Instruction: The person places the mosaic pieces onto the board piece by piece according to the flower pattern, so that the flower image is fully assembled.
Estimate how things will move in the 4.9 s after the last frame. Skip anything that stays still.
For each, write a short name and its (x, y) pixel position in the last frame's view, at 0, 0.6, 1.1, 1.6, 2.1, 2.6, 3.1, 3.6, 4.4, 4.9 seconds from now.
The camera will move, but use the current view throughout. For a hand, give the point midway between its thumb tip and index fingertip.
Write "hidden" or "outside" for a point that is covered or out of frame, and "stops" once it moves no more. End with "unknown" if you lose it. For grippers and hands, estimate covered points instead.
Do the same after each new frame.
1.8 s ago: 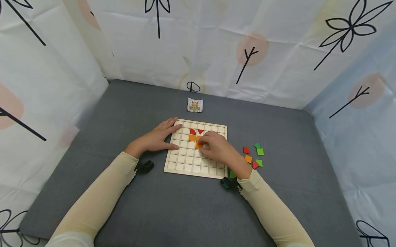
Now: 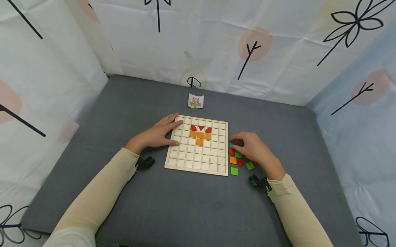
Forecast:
dark green quarter-circle tile: (231, 145) (232, 147) (235, 145) (235, 145) (230, 143) (217, 144) (210, 144) (207, 144) stops
right hand: (230, 145) (232, 146) (234, 146) (234, 147) (228, 145) (215, 146) (208, 145) (207, 144) (209, 144) (235, 137)

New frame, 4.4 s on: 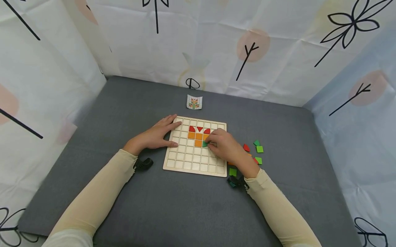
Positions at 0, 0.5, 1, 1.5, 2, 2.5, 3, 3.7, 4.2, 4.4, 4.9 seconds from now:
dark green quarter-circle tile: (257, 143) (257, 143) (257, 143) (255, 142) (254, 141) (252, 140) (251, 140) (243, 135) (231, 135) (226, 136) (217, 137)
right hand: (207, 145) (233, 138) (258, 140) (255, 144) (252, 140) (255, 140) (252, 141) (243, 138) (231, 138) (227, 139) (217, 140)

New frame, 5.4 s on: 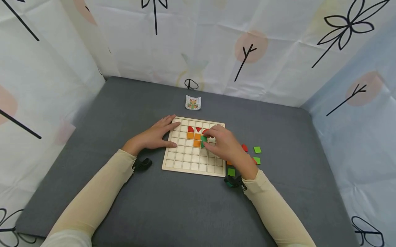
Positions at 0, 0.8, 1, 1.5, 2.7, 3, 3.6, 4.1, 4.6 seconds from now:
dark green quarter-circle tile: (204, 139) (193, 140) (191, 141) stops
right hand: (203, 142) (192, 143) (190, 144) (188, 144) (212, 137) (227, 137) (246, 141) (251, 148) (256, 150)

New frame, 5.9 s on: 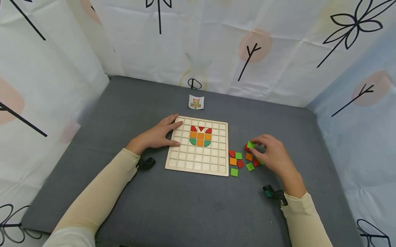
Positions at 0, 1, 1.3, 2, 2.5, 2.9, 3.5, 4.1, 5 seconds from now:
light green square tile: (251, 145) (225, 145) (218, 146) (206, 147) (201, 148) stops
right hand: (251, 148) (225, 148) (218, 149) (205, 150) (199, 151) (198, 152) (197, 151) (209, 143) (247, 141)

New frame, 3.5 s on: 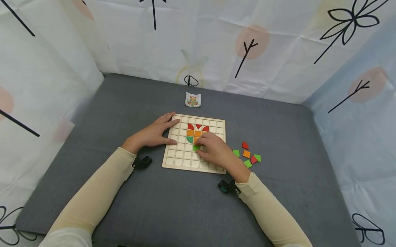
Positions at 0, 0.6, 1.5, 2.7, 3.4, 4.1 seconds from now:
red quarter-circle tile: (245, 145) (245, 145) (245, 145) (244, 143) (238, 143) (227, 142)
right hand: (195, 150) (206, 141) (245, 138) (245, 147) (239, 145) (228, 145)

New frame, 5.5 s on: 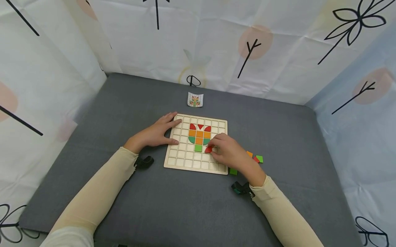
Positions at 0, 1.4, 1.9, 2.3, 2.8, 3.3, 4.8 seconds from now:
light green square tile: (238, 154) (238, 154) (238, 154) (238, 154) (239, 153) (239, 152) (224, 146)
right hand: (209, 151) (228, 146) (241, 146) (239, 153) (239, 153) (239, 153) (224, 148)

